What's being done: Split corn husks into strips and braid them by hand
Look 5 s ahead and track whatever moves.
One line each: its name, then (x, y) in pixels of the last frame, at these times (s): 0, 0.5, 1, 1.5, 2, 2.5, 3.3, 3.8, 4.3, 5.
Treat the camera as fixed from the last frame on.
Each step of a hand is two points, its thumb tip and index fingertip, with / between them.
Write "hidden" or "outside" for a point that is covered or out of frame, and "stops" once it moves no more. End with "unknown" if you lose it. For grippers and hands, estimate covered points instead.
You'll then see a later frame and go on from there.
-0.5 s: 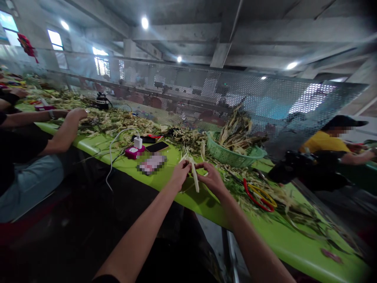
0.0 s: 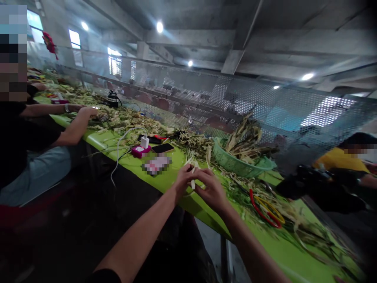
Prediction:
pale corn husk braid with loose strips: (193, 173) (199, 168) (200, 170) (192, 166) (199, 169) (200, 171) stops
left hand: (202, 170)/(196, 171) (199, 167)/(200, 167) (202, 168)/(199, 168) (196, 166)/(192, 166) (200, 171)/(201, 170) (201, 169)/(198, 171) (206, 175)/(205, 175) (200, 170)/(199, 171) (200, 174)/(199, 172) (204, 174)/(205, 172)
right hand: (191, 182)/(187, 179) (206, 166)/(204, 164) (205, 169)/(204, 167) (200, 177)/(202, 161) (206, 172)/(202, 165) (203, 172)/(204, 172) (205, 172)/(206, 173) (205, 170)/(205, 170) (202, 171)/(199, 169) (204, 170)/(201, 169)

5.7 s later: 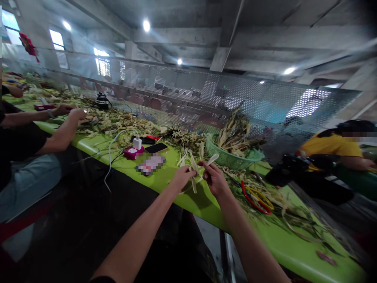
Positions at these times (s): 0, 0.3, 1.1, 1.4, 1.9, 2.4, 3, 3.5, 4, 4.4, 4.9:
left hand: (196, 172)/(196, 174) (194, 171)/(193, 172) (193, 171)/(192, 172) (193, 172)/(192, 173) (193, 174)/(193, 174) (194, 178)/(197, 173) (193, 165)/(193, 167) (192, 168)/(191, 169) (193, 173)/(192, 174) (193, 170)/(199, 168) (189, 168)/(189, 171)
right hand: (203, 164)/(201, 163) (208, 161)/(203, 158) (197, 169)/(195, 169) (198, 169)/(197, 170) (195, 171)/(192, 172) (193, 174)/(189, 170) (192, 174)/(191, 161) (194, 169)/(197, 162) (203, 165)/(205, 161) (194, 172)/(195, 163) (198, 169)/(197, 164)

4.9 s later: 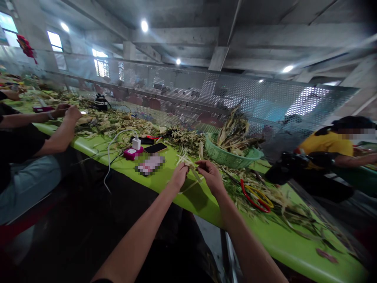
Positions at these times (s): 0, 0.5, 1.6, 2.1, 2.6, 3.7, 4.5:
left hand: (188, 167)/(188, 170) (189, 166)/(189, 168) (196, 175)/(199, 177) (195, 169)/(194, 170) (190, 166)/(190, 167) (191, 168)/(197, 168) (191, 166)/(196, 169)

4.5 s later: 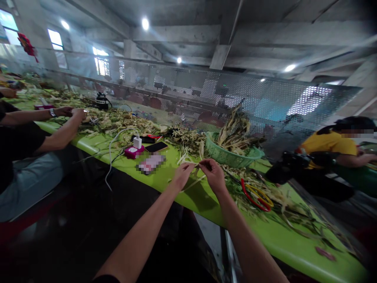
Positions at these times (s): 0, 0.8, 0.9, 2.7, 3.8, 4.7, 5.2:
pale corn husk braid with loose strips: (196, 166) (194, 167) (194, 167) (176, 158) (194, 166) (196, 167) (198, 170)
right hand: (200, 165)/(200, 164) (199, 167)/(197, 165) (199, 166)/(198, 165) (175, 158)/(174, 155) (199, 165)/(199, 162) (200, 165)/(198, 164) (199, 166)/(201, 167)

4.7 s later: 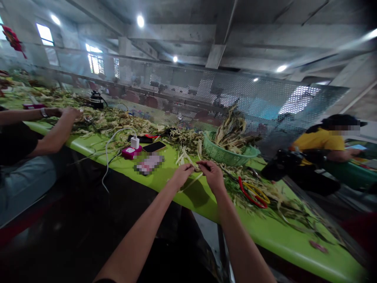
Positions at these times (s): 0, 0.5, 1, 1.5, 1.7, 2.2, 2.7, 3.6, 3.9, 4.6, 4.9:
pale corn husk braid with loose strips: (195, 167) (197, 170) (202, 172) (194, 167) stops
left hand: (195, 168)/(196, 172) (202, 175)/(200, 177) (206, 180)/(202, 182) (193, 163)/(192, 169) (195, 165)/(195, 169) (193, 164)/(193, 165) (194, 165)/(194, 163) (194, 165)/(197, 167) (193, 166)/(195, 172) (195, 168)/(196, 172) (192, 166)/(193, 167)
right hand: (199, 164)/(196, 163) (198, 165)/(200, 166) (205, 162)/(206, 163) (198, 165)/(197, 166) (200, 164)/(200, 165) (204, 162)/(205, 160) (196, 165)/(197, 165) (196, 165)/(196, 166) (199, 164)/(197, 165) (198, 164)/(199, 165) (199, 164)/(201, 165)

